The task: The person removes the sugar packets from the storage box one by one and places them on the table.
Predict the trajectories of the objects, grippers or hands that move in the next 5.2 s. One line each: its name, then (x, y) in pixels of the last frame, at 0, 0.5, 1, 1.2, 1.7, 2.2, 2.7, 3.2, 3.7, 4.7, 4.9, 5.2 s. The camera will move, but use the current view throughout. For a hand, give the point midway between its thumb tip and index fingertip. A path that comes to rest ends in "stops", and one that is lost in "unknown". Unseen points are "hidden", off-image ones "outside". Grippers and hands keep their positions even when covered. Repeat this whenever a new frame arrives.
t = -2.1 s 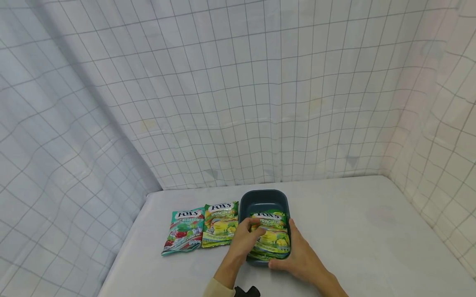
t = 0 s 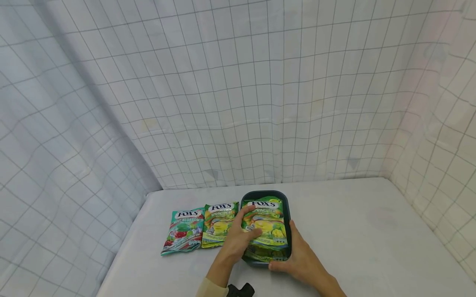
green Fox's candy packet: (264, 223) (259, 219) (253, 217) (248, 218) (236, 224) (221, 227) (206, 229) (206, 246) (211, 261) (218, 266) stops
left hand: (252, 217) (245, 215) (239, 213) (234, 213) (221, 219) (207, 223) (193, 226) (194, 239) (198, 251) (207, 257) (206, 258) (200, 252)

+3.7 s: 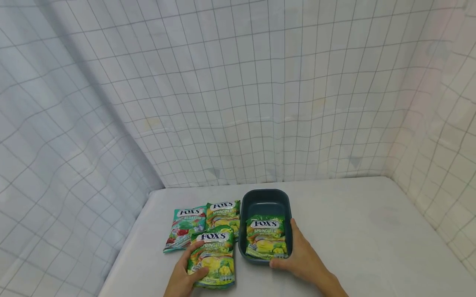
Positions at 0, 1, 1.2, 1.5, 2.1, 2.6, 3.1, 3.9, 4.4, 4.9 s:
left hand: (200, 249) (209, 255) (208, 256) (202, 250) (200, 240) (202, 231) (214, 223) (227, 217) (238, 216) (246, 220)

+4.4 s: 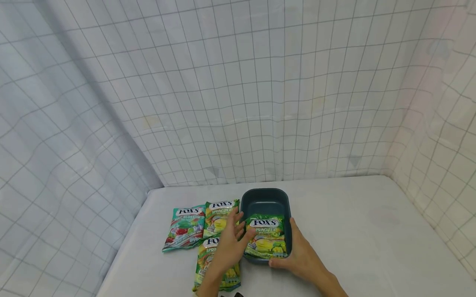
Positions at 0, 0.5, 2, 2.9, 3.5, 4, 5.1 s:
green Fox's candy packet: (266, 237) (266, 237) (268, 235) (269, 232) (269, 232) (269, 230) (264, 220)
left hand: (238, 215) (246, 220) (252, 223) (253, 221) (257, 223) (258, 224) (250, 217)

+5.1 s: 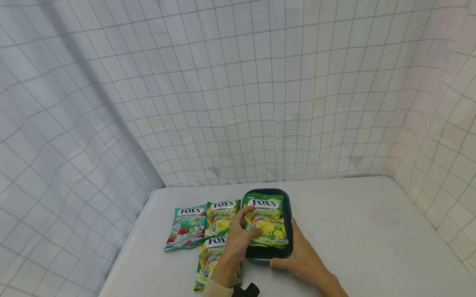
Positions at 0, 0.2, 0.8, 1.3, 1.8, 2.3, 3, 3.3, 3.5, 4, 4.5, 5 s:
green Fox's candy packet: (265, 220) (263, 221) (256, 225) (248, 227) (238, 225) (224, 228) (203, 232) (192, 234) (186, 237) (175, 246) (174, 249) (169, 255)
left hand: (251, 217) (249, 217) (241, 220) (233, 223) (222, 223) (207, 225) (186, 230) (174, 232) (169, 236) (158, 244) (157, 247) (153, 251)

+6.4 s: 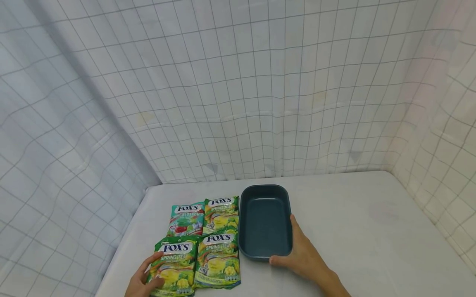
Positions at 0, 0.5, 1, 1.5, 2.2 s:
left hand: (158, 262) (160, 266) (160, 264) (148, 254) (161, 243)

